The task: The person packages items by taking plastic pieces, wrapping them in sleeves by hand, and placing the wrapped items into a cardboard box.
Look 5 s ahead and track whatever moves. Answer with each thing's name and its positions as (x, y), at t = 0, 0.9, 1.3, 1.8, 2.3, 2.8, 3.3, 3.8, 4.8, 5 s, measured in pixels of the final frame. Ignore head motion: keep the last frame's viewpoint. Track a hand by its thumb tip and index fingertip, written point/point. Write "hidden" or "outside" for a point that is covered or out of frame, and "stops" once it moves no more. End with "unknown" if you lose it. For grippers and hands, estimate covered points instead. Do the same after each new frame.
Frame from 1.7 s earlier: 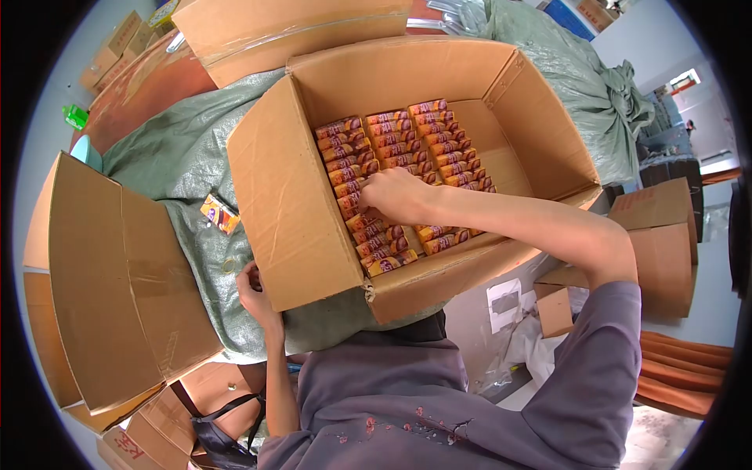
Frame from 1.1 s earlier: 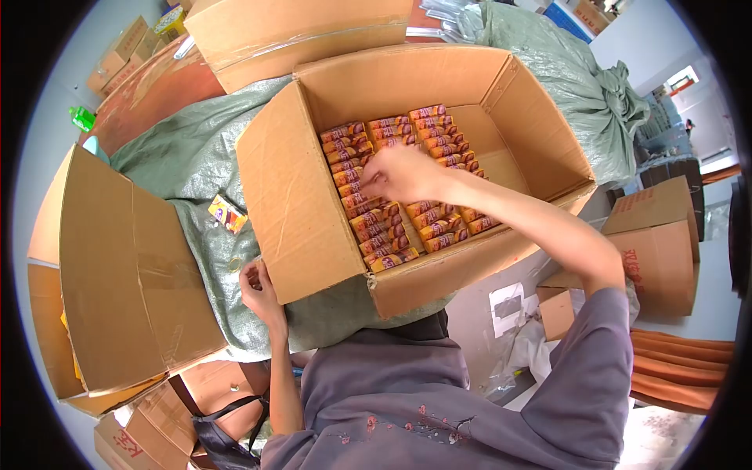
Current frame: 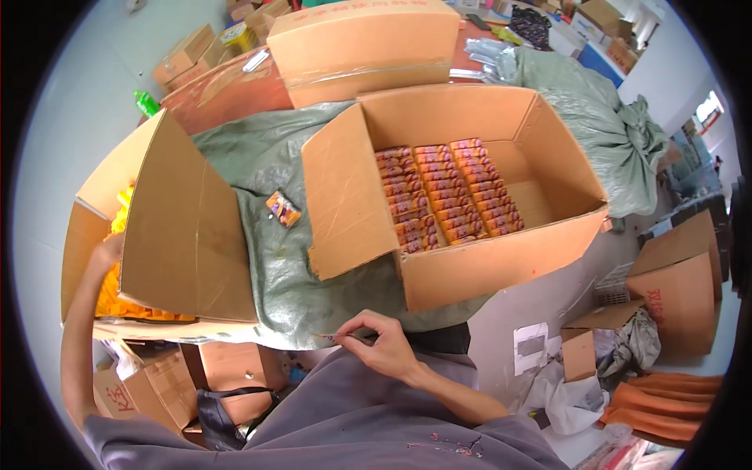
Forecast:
yellow plastic tube: hidden (56, 258) (319, 292) (321, 317) (344, 314) (346, 322) (347, 309) (354, 308) (402, 207) (403, 211)
orange and purple printed sleeve: (329, 337) (359, 324) (372, 316) (362, 323) (362, 333) (353, 332) (351, 318) (356, 318) (404, 208) (405, 212)
left hand: (142, 238)/(145, 233) (51, 269)/(53, 243) (334, 303)/(324, 273) (317, 325)/(314, 309) (348, 321)/(335, 296) (332, 314)/(337, 296) (348, 315)/(345, 300) (353, 312)/(348, 299) (312, 257)/(307, 251) (313, 257)/(307, 250)
right hand: (343, 338)/(342, 331) (374, 319)/(372, 319) (386, 310)/(377, 304) (369, 316)/(359, 305) (365, 318)/(353, 316) (363, 310)/(344, 323) (362, 318)/(360, 302) (368, 318)/(364, 308) (414, 207)/(414, 206) (417, 213)/(415, 210)

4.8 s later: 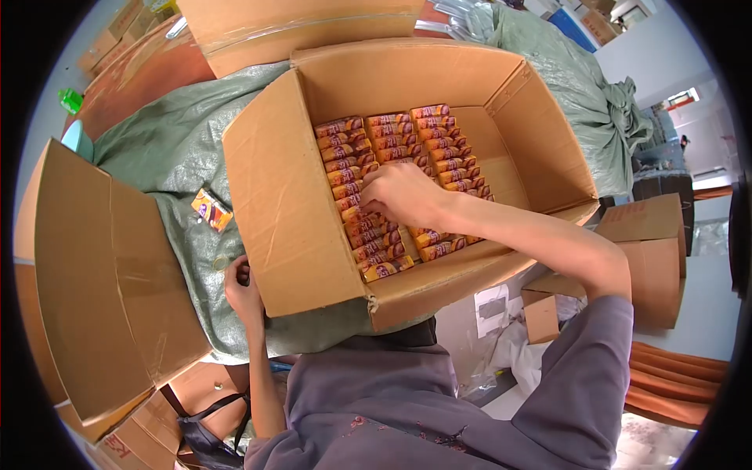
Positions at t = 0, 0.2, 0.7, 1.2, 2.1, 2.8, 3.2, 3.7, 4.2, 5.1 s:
yellow plastic tube: hidden hidden hidden hidden hidden (254, 364) (254, 375) (266, 393) (258, 391) (314, 357)
orange and purple printed sleeve: hidden hidden (240, 261) (270, 390) (290, 391) (333, 364) (320, 355) (320, 375) (321, 360) (335, 364)
left hand: (254, 266)/(247, 258) (255, 266)/(247, 258) (241, 263)/(239, 263) (253, 381)/(247, 383) (74, 259)/(74, 249) (254, 380)/(244, 354) (244, 387)/(239, 374) (255, 385)/(249, 375) (240, 384)/(229, 365) (323, 370)/(294, 348)
right hand: (372, 206)/(372, 204) (376, 210)/(372, 206) (372, 167)/(366, 156) (274, 392)/(272, 378) (310, 398)/(299, 388) (349, 368)/(326, 360) (334, 361)/(317, 346) (330, 372)/(308, 362) (331, 361)/(312, 350) (331, 353)/(315, 343)

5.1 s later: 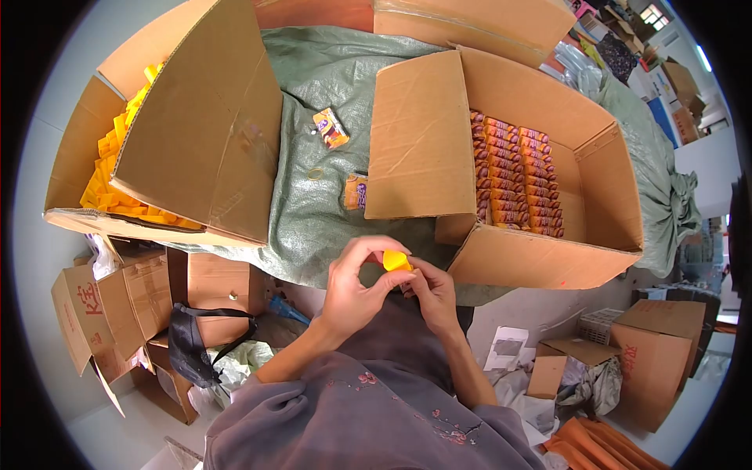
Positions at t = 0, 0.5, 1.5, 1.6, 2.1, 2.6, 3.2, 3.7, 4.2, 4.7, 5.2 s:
yellow plastic tube: (397, 264) (403, 278) (397, 260) (398, 263) (513, 176) (464, 201) hidden hidden hidden hidden hidden
orange and purple printed sleeve: (407, 284) (407, 293) (402, 279) (405, 279) (517, 177) (465, 202) hidden hidden hidden hidden hidden
orange and purple printed sleeve: hidden hidden hidden hidden hidden hidden (342, 190) (342, 265) (369, 260) (371, 283) (417, 275)
left hand: (405, 276)/(393, 241) (396, 270)/(406, 255) (395, 264)/(392, 244) (399, 266)/(387, 241) (353, 191)/(344, 177) (354, 192)/(345, 177) (343, 184)/(337, 185) (321, 260)/(312, 256) (94, 91)/(96, 85) (154, 153)/(157, 144) (345, 242)/(318, 185)
right hand: (410, 271)/(396, 259) (412, 262)/(392, 263) (401, 277)/(407, 261) (404, 281)/(410, 265) (520, 181)/(517, 171) (471, 206)/(468, 200) (534, 151)/(536, 140) (338, 278)/(353, 232) (378, 258)/(376, 254) (376, 273)/(372, 272) (426, 267)/(417, 260)

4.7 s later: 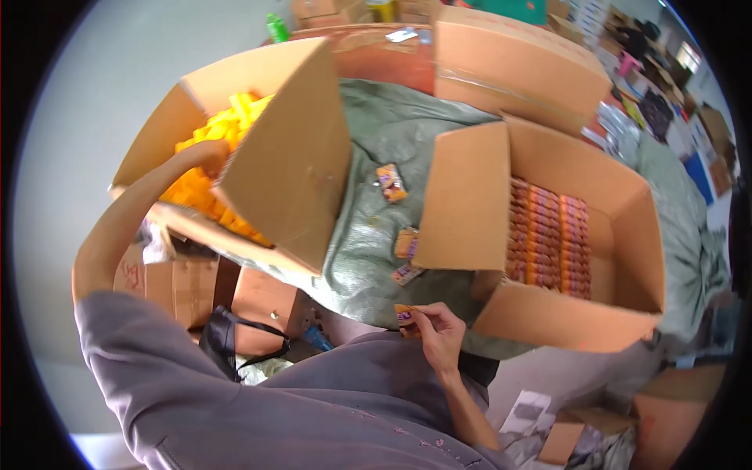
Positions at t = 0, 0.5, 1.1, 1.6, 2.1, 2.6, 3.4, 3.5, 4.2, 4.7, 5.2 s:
yellow plastic tube: hidden (401, 255) (415, 284) (415, 291) (418, 293) (422, 293) (432, 296) (432, 297) (433, 316) (430, 298) (432, 298)
orange and purple printed sleeve: (408, 320) (448, 317) (439, 321) (437, 320) (435, 323) (431, 331) (434, 319) (434, 318) (434, 324) (430, 312) (430, 310)
left hand: (228, 170)/(232, 163) (396, 273)/(384, 229) (406, 273)/(406, 249) (413, 277)/(404, 271) (420, 275)/(410, 273) (430, 279)/(421, 270) (432, 303)/(431, 277) (432, 302)/(431, 279) (427, 301)/(436, 291) (425, 300)/(428, 285) (426, 296)/(430, 284)
right hand: (414, 312)/(411, 310) (457, 312)/(450, 305) (443, 314)/(438, 299) (442, 313)/(441, 296) (443, 314)/(440, 301) (435, 312)/(433, 299) (440, 304)/(435, 293) (440, 304)/(437, 291) (441, 305)/(426, 300) (434, 311)/(438, 300) (437, 309)/(438, 299)

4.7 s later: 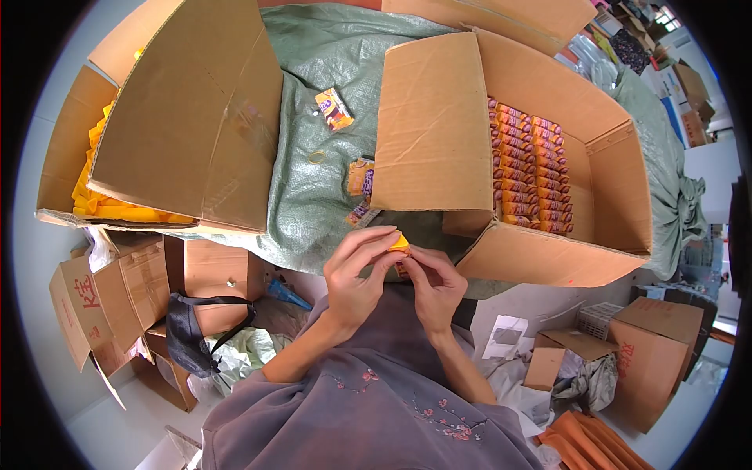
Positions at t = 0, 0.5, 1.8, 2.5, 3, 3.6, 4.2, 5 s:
yellow plastic tube: (399, 249) (402, 249) (485, 205) hidden hidden hidden hidden hidden
orange and purple printed sleeve: (402, 267) (402, 264) (487, 206) hidden hidden hidden hidden hidden
orange and purple printed sleeve: (362, 214) (362, 214) hidden (327, 207) (331, 251) (370, 260) (376, 261) (384, 276)
left hand: (394, 253)/(395, 235) (394, 248)/(397, 234) (367, 206)/(364, 196) (320, 202)/(307, 180) (317, 250)/(300, 223) (78, 265)/(73, 244) (154, 113)/(156, 108) (129, 83)/(130, 81)
right hand: (406, 263)/(409, 249) (408, 260)/(409, 248) (495, 202)/(490, 200) (526, 215)/(525, 204) (348, 257)/(348, 245) (365, 267)/(362, 262) (386, 266)/(378, 257) (396, 276)/(392, 274)

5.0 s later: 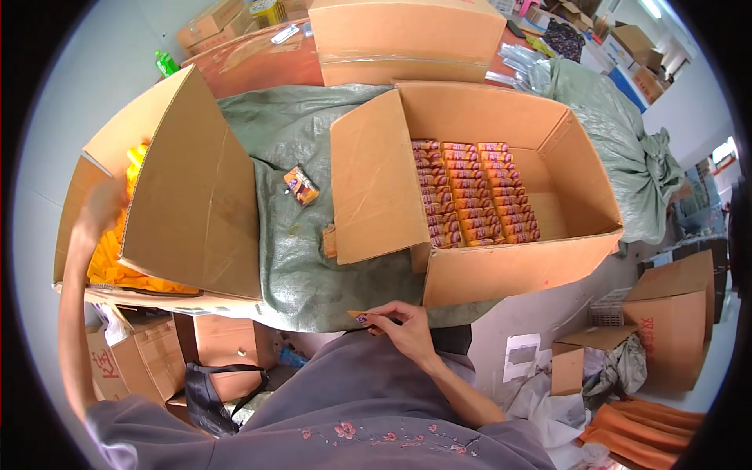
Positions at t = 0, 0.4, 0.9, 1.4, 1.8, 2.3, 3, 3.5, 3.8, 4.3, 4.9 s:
yellow plastic tube: hidden (302, 277) (311, 279) (341, 288) (371, 304) (366, 292) (417, 310) (451, 210) (438, 234) (438, 240) hidden
orange and purple printed sleeve: (363, 318) (370, 307) (367, 308) (368, 320) (374, 311) (372, 305) (426, 314) (451, 211) (440, 235) (438, 240) hidden
left hand: (128, 180)/(128, 177) (303, 295)/(300, 270) (324, 294)/(286, 252) (348, 301)/(333, 258) (367, 307)/(369, 285) (363, 298)/(366, 281) (322, 273)/(316, 260) (333, 247)/(321, 231) (328, 245)/(320, 240) (332, 239)/(324, 234) (288, 250)/(290, 249)
right hand: (371, 315)/(367, 315) (379, 303)/(371, 297) (379, 304)/(368, 296) (374, 316)/(365, 325) (380, 302)/(370, 299) (380, 307)/(381, 294) (428, 319)/(429, 307) (470, 215)/(465, 211) (453, 239)/(450, 238) (449, 219)/(447, 217) (371, 323)/(368, 310)

